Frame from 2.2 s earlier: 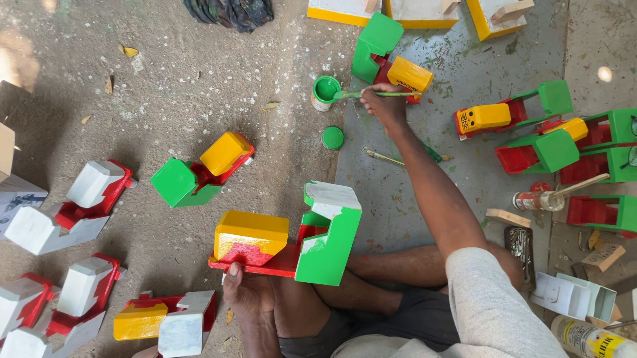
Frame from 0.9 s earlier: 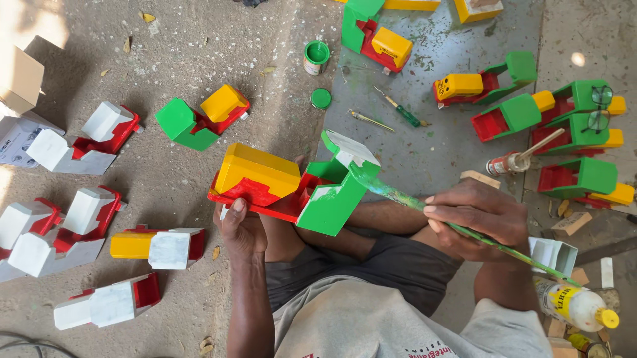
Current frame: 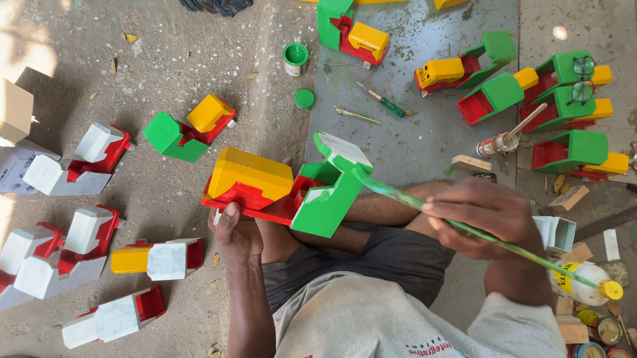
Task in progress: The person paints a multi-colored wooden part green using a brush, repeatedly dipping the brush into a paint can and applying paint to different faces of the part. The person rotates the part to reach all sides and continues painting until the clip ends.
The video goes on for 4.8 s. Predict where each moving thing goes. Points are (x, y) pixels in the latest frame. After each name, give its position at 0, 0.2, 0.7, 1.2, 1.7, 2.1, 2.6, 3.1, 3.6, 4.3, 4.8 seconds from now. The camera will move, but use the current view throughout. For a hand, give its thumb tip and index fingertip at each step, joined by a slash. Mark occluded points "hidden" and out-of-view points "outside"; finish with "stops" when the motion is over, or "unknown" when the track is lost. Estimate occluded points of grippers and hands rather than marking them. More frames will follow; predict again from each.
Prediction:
long green paintbrush: (470, 230) (467, 232) (476, 236) (464, 226) (465, 222) (458, 222) (466, 243) (453, 265) (424, 274) (426, 260) (437, 277)
right hand: (432, 215)/(428, 204) (433, 216)/(432, 207) (443, 222)/(443, 208) (424, 209)/(420, 197) (422, 207)/(415, 195) (416, 207)/(409, 195) (425, 228)/(420, 218) (416, 249)/(413, 236) (396, 263)/(395, 251) (402, 246)/(399, 238) (406, 255)/(406, 245)

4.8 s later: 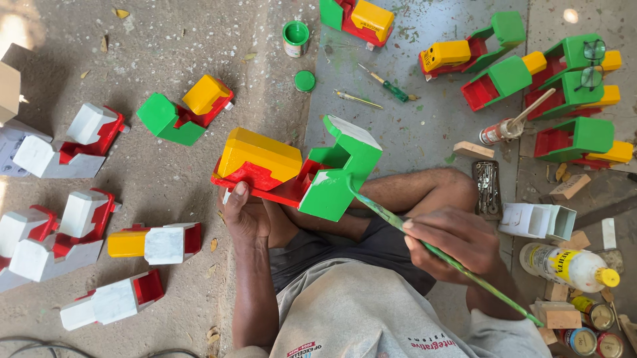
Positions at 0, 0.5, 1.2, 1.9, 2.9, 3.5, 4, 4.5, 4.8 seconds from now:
long green paintbrush: (440, 255) (420, 249) (412, 248) (457, 192) (440, 237) (444, 260) (462, 259) (451, 243) (408, 284)
right hand: (409, 234)/(410, 224) (395, 239)/(394, 227) (383, 236)/(379, 224) (414, 192)/(410, 176) (395, 228)/(393, 214) (407, 244)/(406, 227) (421, 236)/(422, 222) (416, 231)/(420, 214) (380, 268)/(378, 254)

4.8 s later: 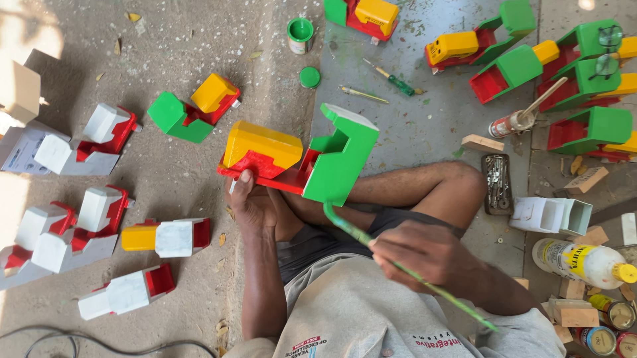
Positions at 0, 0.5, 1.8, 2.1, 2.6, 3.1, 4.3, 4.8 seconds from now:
wooden toy truck body in red, yellow, green and white: (302, 158) (303, 154) (309, 154) (308, 154) (315, 154) (315, 147) (350, 141) (353, 138)
long green paintbrush: (406, 271) (393, 270) (452, 215) (454, 218) (459, 217) (486, 207) (432, 176) (428, 185)
left hand: (245, 175)/(241, 150) (245, 165)/(245, 154) (280, 170)/(239, 134) (273, 169)/(238, 134) (286, 162)/(251, 126) (254, 146)/(255, 135) (283, 152)/(298, 133) (285, 151)/(297, 136)
right hand: (378, 256)/(376, 241) (367, 263)/(365, 249) (452, 221)/(450, 203) (451, 223)/(451, 205) (469, 233)/(463, 207) (498, 241)/(480, 209) (383, 213)/(426, 166) (394, 206)/(425, 172)

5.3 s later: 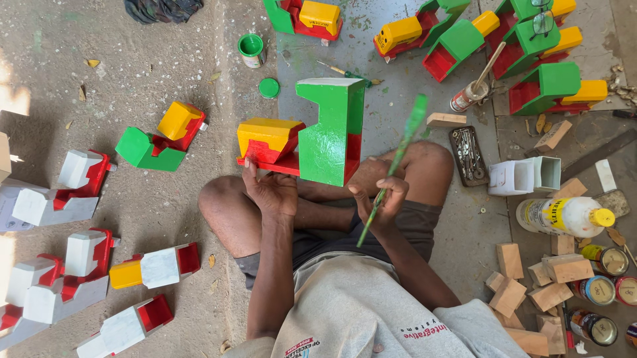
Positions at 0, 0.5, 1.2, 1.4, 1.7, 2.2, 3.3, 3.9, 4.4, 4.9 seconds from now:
wooden toy truck body in red, yellow, green and white: (306, 137) (320, 137) (331, 149) (330, 148) (324, 148) (327, 137) (314, 131) (307, 127) (307, 122) (253, 99)
long green paintbrush: (391, 171) (389, 177) (377, 203) (371, 204) (364, 201) (353, 188) (331, 164) (317, 140) (332, 117) (379, 125)
left hand: (245, 163)/(260, 147) (255, 161)/(280, 148) (265, 155)/(307, 144) (262, 157)/(305, 146) (254, 164)/(271, 146) (309, 180)/(260, 158) (297, 169)/(250, 144) (297, 173)/(262, 147) (299, 176)/(262, 150) (267, 163)/(252, 138)
right hand: (352, 188)/(381, 183) (359, 182)/(383, 188) (348, 201)/(368, 216) (345, 202)/(364, 218) (337, 201)/(355, 216) (327, 187)/(346, 202) (309, 164)/(320, 174) (301, 142)/(304, 144) (309, 132)/(323, 123) (386, 130)/(383, 110)

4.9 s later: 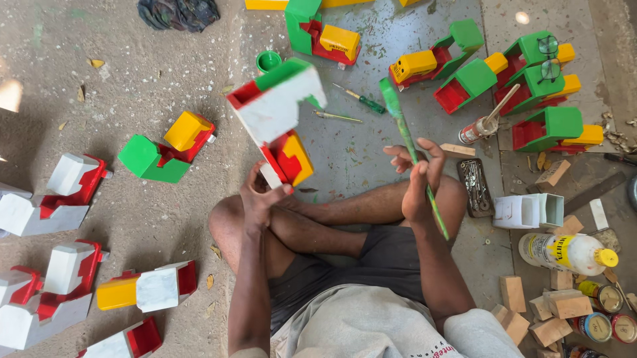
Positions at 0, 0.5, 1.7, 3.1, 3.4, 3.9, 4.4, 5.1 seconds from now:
wooden toy truck body in red, yellow, green and white: (278, 121) (225, 100) (220, 108) (223, 109) (224, 111) (241, 119) (272, 144) (296, 166)
long green paintbrush: (415, 159) (373, 121) (296, 61) (305, 49) (318, 48) (368, 106) (371, 151) (390, 180)
left hand: (289, 187)/(272, 159) (255, 163)/(239, 141) (254, 162)/(234, 143) (255, 162)/(236, 145) (253, 163)/(239, 147) (263, 178)/(252, 157) (288, 213)/(274, 183) (310, 247)/(293, 209)
right hand: (424, 165)/(417, 144) (371, 115)/(368, 114) (279, 58)/(283, 58) (292, 51)/(295, 51) (311, 45)/(309, 45) (380, 109)/(373, 99) (372, 154)/(365, 143) (393, 185)/(385, 173)

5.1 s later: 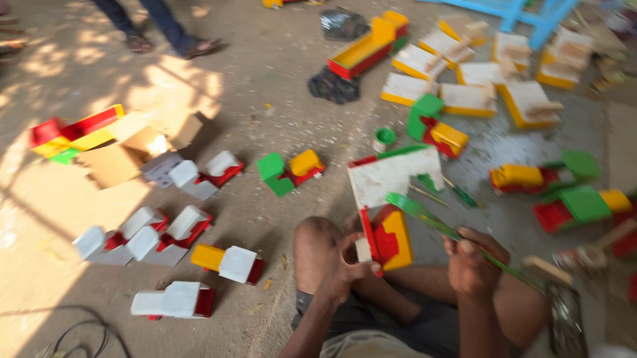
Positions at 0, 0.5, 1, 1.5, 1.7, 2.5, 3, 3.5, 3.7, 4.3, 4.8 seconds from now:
wooden toy truck body in red, yellow, green and white: (388, 202) (405, 214) (410, 216) (412, 215) (416, 217) (419, 219) stops
long green paintbrush: (466, 242) (452, 270) (451, 279) (451, 279) (447, 276) (449, 275) (448, 281) (455, 300) (470, 307) (476, 303) (466, 305)
left hand: (376, 269)/(371, 238) (388, 287)/(383, 248) (391, 291)/(387, 250) (393, 291)/(389, 251) (395, 294)/(391, 251) (396, 295)/(392, 252) (397, 294)/(392, 253) stops
right hand: (468, 247)/(463, 235) (446, 268)/(454, 260) (445, 277)/(455, 272) (444, 277)/(454, 272) (439, 269)/(447, 265) (443, 272)/(452, 267) (442, 278)/(449, 274) (446, 296)/(456, 291) (460, 306)/(472, 299) (464, 303)/(475, 291) (452, 304)/(461, 294)

